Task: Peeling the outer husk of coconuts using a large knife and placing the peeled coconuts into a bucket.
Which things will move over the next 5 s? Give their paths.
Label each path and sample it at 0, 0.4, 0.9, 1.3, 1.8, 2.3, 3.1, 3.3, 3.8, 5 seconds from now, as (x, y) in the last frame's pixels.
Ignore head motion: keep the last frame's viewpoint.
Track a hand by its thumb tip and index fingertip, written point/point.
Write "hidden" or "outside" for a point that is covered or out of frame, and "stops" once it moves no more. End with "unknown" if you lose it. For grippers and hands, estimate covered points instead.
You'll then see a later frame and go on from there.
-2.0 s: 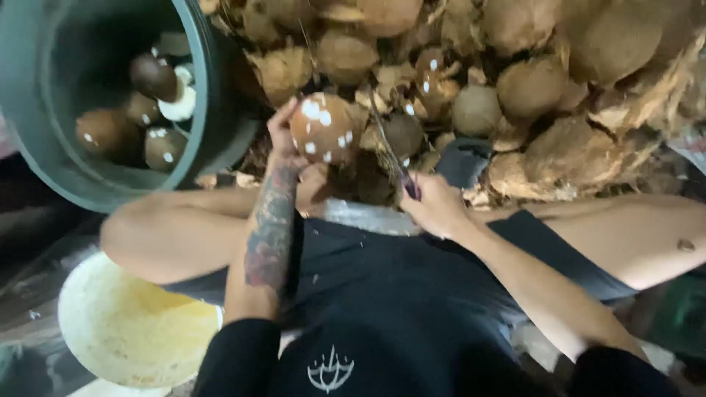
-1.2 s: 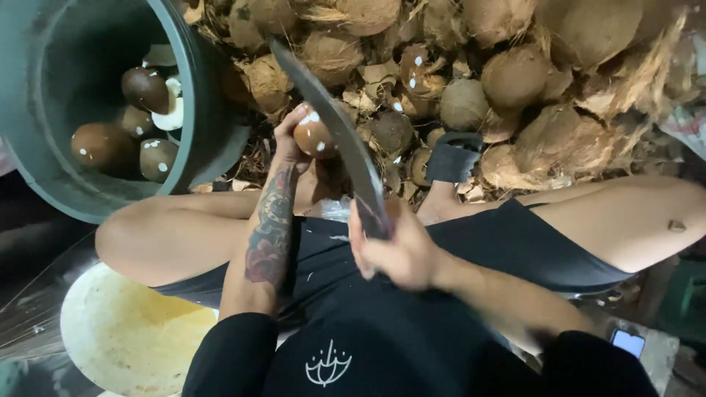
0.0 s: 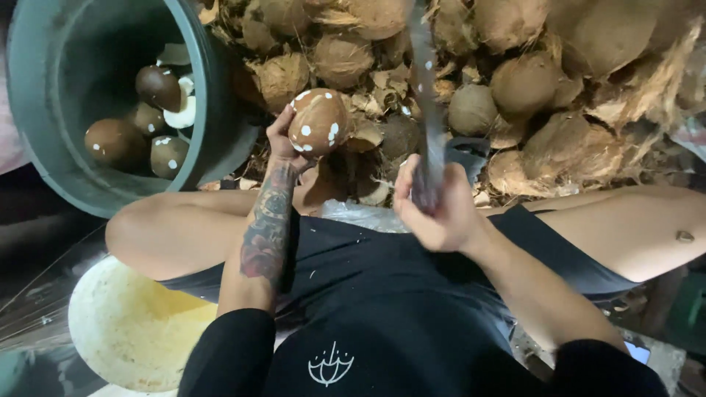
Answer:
large curved knife: (427, 116) (375, 153) (358, 179) (395, 186) (385, 188) (354, 190) (347, 182) (369, 143) (359, 136) (412, 32)
peeled brown coconut with white spots: (318, 121) (312, 116) (316, 126) (321, 120) (320, 119) (324, 127) (328, 128) (327, 127) (327, 123) (301, 117)
left hand: (285, 108)/(306, 105) (272, 111)/(299, 97) (285, 103)/(313, 103) (288, 97)/(314, 102) (291, 94)/(316, 101) (305, 100)/(324, 109) (313, 99)/(325, 109) (310, 97)/(323, 105) (313, 91)/(325, 104) (255, 105)/(274, 98)
right hand: (394, 206)/(404, 204) (386, 202)/(391, 206) (393, 202)/(379, 184) (385, 191)/(385, 200) (371, 202)/(374, 179) (375, 202)/(385, 190) (384, 205)/(374, 186) (394, 188)/(392, 180) (390, 185)/(389, 172) (385, 68)/(410, 42)

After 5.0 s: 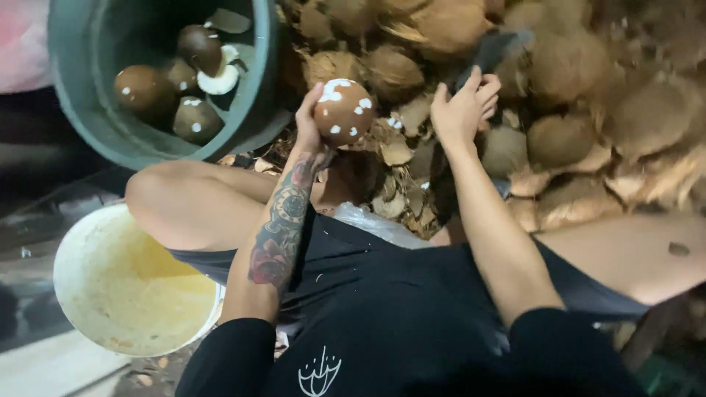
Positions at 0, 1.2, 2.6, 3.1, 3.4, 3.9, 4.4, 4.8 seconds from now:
large curved knife: (485, 61) (416, 75) (465, 77) (597, 99) (698, 117) (658, 118) (509, 109) (610, 242)
peeled brown coconut with white spots: (343, 111) (222, 112) stops
fibrous brown coconut: (443, 152) (443, 152) (443, 152) (452, 148) (449, 148) (451, 144) (403, 93) (373, 111)
left hand: (315, 89)/(331, 87) (120, 120)/(131, 127) (356, 103)/(357, 88) (437, 164)/(427, 141) (450, 174)/(421, 130) (442, 150)/(424, 123) (330, 80)/(374, 76) (344, 82)/(354, 88)
right hand: (443, 87)/(476, 69) (230, 148)/(222, 130) (449, 111)/(469, 100) (587, 126)/(596, 94) (675, 145)/(688, 115) (624, 143)/(641, 127) (485, 163)/(502, 160) (450, 189)/(458, 200)

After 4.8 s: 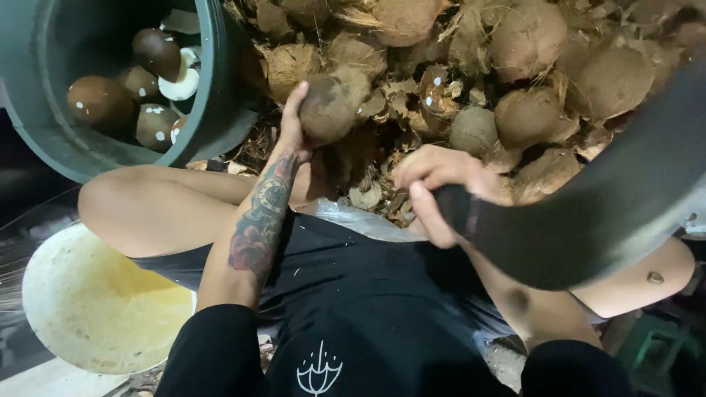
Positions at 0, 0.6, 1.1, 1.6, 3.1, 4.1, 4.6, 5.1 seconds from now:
large curved knife: (574, 226) (479, 198) (474, 173) (438, 71) outside (382, 157) (349, 160) (376, 169)
fibrous brown coconut: (330, 108) (334, 118) (332, 117) (345, 116) (295, 95) (311, 111) stops
left hand: (300, 81)/(315, 86) (331, 102)/(317, 90) (308, 103)/(304, 96) (309, 102)/(333, 93) (251, 69)/(278, 66) (270, 96)/(296, 88) (286, 102)/(296, 95) (282, 96)/(299, 93)
right hand: (409, 185)/(420, 195) (390, 172)/(394, 178) (390, 179)/(392, 183) (376, 131)/(401, 99) (700, 89)/outside (382, 203)/(384, 202) (369, 208)/(377, 207) (373, 199)/(375, 203)

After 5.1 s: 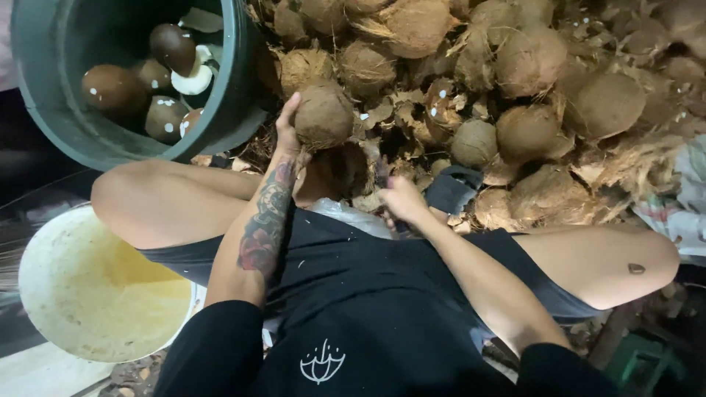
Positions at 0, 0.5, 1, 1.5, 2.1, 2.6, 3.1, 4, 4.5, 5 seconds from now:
large curved knife: (383, 171) (377, 156) (466, 211) (383, 170) (382, 153) (369, 144) (479, 248) (395, 158) (403, 151) (378, 158)
left hand: (294, 95)/(310, 93) (291, 95)/(311, 94) (292, 93)/(317, 95) (293, 89)/(324, 86) (302, 106)/(315, 92) (291, 97)/(313, 90) (286, 97)/(306, 95) (284, 100)/(313, 94) (297, 103)/(321, 100) (295, 98)/(321, 98)
right hand: (378, 200)/(380, 205) (377, 193)/(380, 171) (385, 198)/(384, 199) (374, 244)/(381, 248) (375, 212)/(382, 213) (383, 196)/(389, 202) (401, 195)/(396, 193) (392, 197)/(397, 208) (403, 194)/(404, 200) (388, 194)/(391, 199)

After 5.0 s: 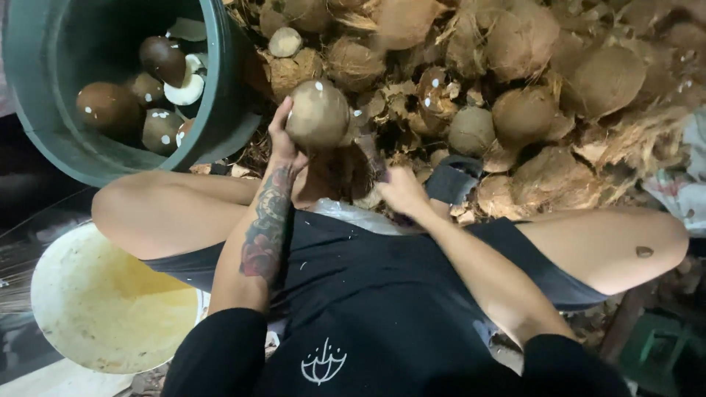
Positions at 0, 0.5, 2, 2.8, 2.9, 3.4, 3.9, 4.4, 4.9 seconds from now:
large curved knife: (372, 152) (440, 187) (395, 127) (536, 149) (477, 235) (537, 185) (423, 103) (366, 141) (355, 136)
fibrous brown coconut: (318, 115) (321, 118) (333, 117) (317, 105) (317, 104) (319, 96) (322, 89) (323, 103) (327, 93)
left hand: (285, 98)/(311, 96) (295, 99)/(311, 101) (295, 101)/(313, 93) (310, 96)/(285, 86) (316, 91)/(284, 82) (319, 94)/(287, 77) (263, 94)/(299, 71) (305, 101)/(304, 90) (286, 90)/(313, 75)
right hand: (384, 187)/(387, 193) (390, 216)/(390, 186) (384, 178)/(386, 181) (407, 177)/(419, 189) (399, 176)/(395, 176) (409, 183)/(416, 190) (402, 168)/(401, 162) (377, 186)/(379, 191) (352, 199)/(361, 202)

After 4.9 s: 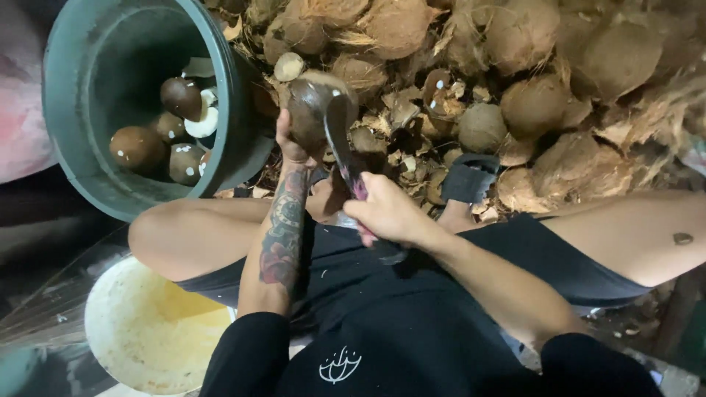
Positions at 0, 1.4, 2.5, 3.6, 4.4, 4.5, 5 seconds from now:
large curved knife: (342, 149) (349, 162) (391, 170) (361, 146) (362, 148) (395, 154) (505, 124)
fibrous brown coconut: (320, 110) (331, 126) (322, 127) (320, 125) (313, 117) (303, 106) (331, 133)
left hand: (280, 114)/(305, 95) (296, 112)/(319, 110) (283, 111)/(311, 105) (286, 113)/(310, 109) (279, 120)/(297, 102) (258, 121)/(283, 96) (293, 112)/(321, 113)
right hand: (346, 210)/(356, 212) (352, 216)/(361, 219) (392, 198)/(395, 202) (383, 191)/(384, 186) (379, 193)/(381, 196) (393, 194)/(393, 193) (415, 198)/(427, 203)

